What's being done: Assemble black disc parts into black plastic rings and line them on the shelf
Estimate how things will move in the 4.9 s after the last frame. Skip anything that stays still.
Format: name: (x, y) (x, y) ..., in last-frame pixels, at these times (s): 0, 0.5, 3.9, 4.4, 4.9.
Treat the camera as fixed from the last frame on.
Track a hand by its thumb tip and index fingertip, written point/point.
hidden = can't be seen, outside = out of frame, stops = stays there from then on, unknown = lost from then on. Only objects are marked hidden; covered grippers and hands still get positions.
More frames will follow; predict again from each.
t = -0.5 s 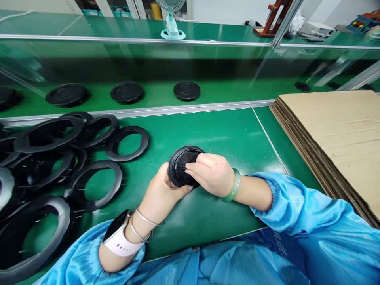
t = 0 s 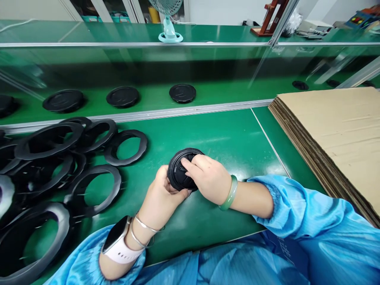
left hand: (192, 189)/(178, 172) (192, 189)/(177, 163) unknown
right hand: (187, 171)/(182, 161) (191, 158)/(190, 149) unknown

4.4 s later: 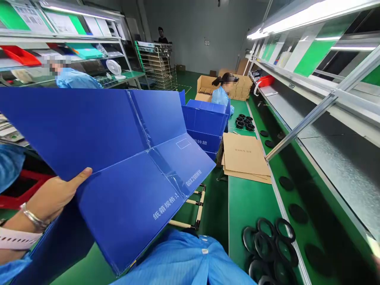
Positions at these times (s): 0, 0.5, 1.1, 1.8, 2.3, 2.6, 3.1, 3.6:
blue corrugated plastic box with taped bottom: hidden (150, 188) (159, 174) (158, 175) (155, 176) (155, 185) (140, 182) (142, 174)
slim metal utility knife: hidden (189, 180) (176, 195) (179, 195) (188, 187) (189, 179) (174, 170) (149, 167)

